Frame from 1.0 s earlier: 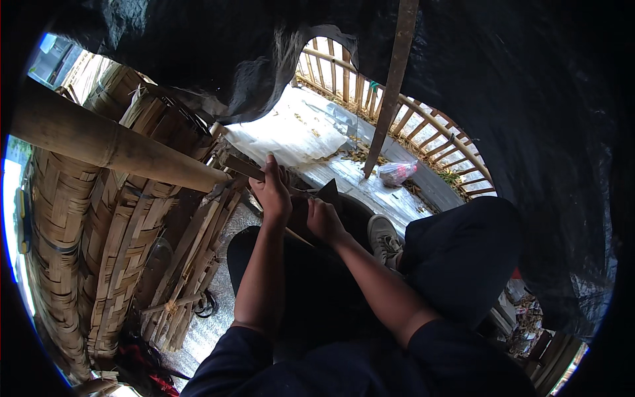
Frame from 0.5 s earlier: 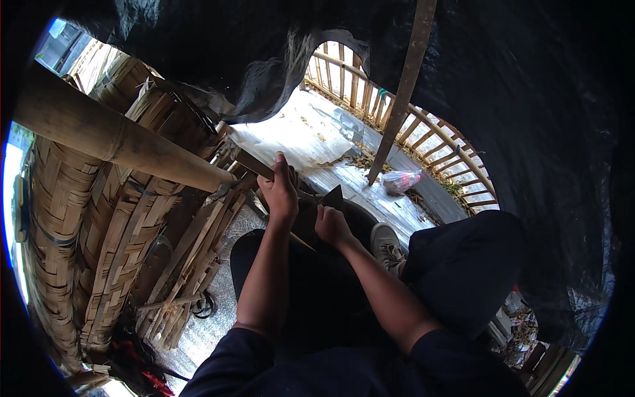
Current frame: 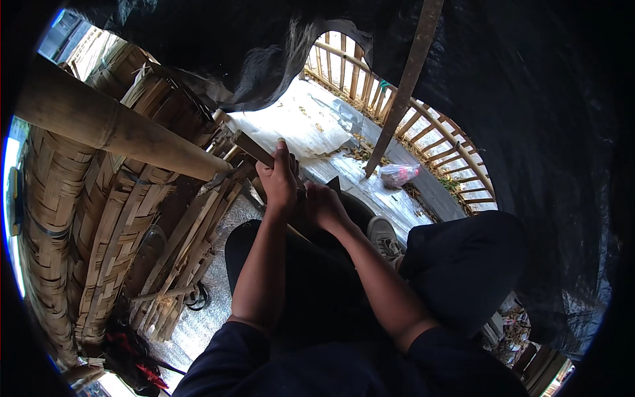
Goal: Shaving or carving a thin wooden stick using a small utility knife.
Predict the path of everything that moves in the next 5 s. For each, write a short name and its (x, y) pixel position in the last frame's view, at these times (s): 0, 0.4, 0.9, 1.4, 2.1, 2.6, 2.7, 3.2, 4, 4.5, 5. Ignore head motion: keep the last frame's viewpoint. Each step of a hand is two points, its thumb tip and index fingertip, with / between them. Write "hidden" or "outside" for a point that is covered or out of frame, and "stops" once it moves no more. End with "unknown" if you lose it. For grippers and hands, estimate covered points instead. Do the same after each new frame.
flat wooden stick: (268, 159) (259, 163) (262, 157) (239, 160) (245, 159) (259, 158) (253, 161) (256, 159) (246, 163) (254, 160) (256, 158)
small green-handled knife: (304, 188) (299, 189) (327, 206) (299, 189) (317, 198) (324, 204) (307, 194) (313, 194) (301, 185) (305, 184) (315, 191)
left hand: (280, 141)/(280, 168) (271, 144)/(273, 170) (276, 138)/(278, 164) (251, 141)/(256, 164) (253, 139)/(258, 160) (266, 139)/(269, 165) (263, 141)/(265, 167) (268, 140)/(269, 166) (255, 143)/(259, 164) (265, 140)/(266, 164) (266, 139)/(267, 162)
right hand: (308, 187)/(309, 198) (306, 189)/(310, 200) (325, 200)/(325, 210) (302, 189)/(303, 196) (314, 196)/(316, 206) (320, 200)/(321, 209) (311, 196)/(312, 206) (317, 195)/(316, 204) (305, 186)/(305, 201) (306, 184)/(308, 197) (313, 187)/(315, 201)

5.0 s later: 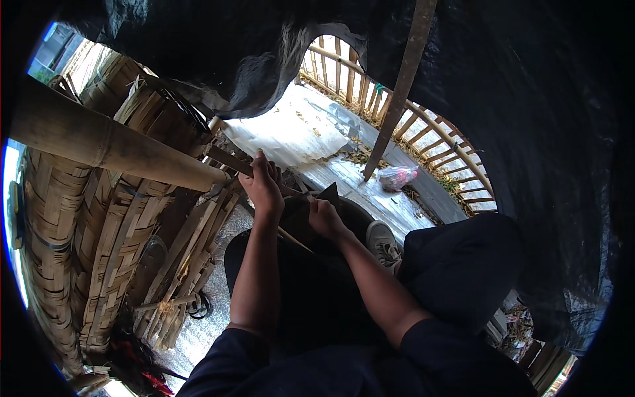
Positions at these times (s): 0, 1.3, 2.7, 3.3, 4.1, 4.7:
flat wooden stick: (250, 171) (255, 171) (244, 172) (255, 180) (274, 176) (297, 150)
small green-handled knife: (311, 199) (312, 207) (298, 200) (332, 170) (319, 168) (335, 160)
left hand: (260, 152)/(262, 174) (266, 151)/(266, 176) (257, 155)/(256, 176) (268, 157)/(269, 181) (290, 158)/(292, 181) (300, 237)/(300, 224)
right hand: (309, 196)/(311, 209) (313, 208)/(314, 217) (301, 205)/(303, 214) (334, 174)/(325, 189) (312, 182)/(316, 193) (322, 171)/(324, 179)

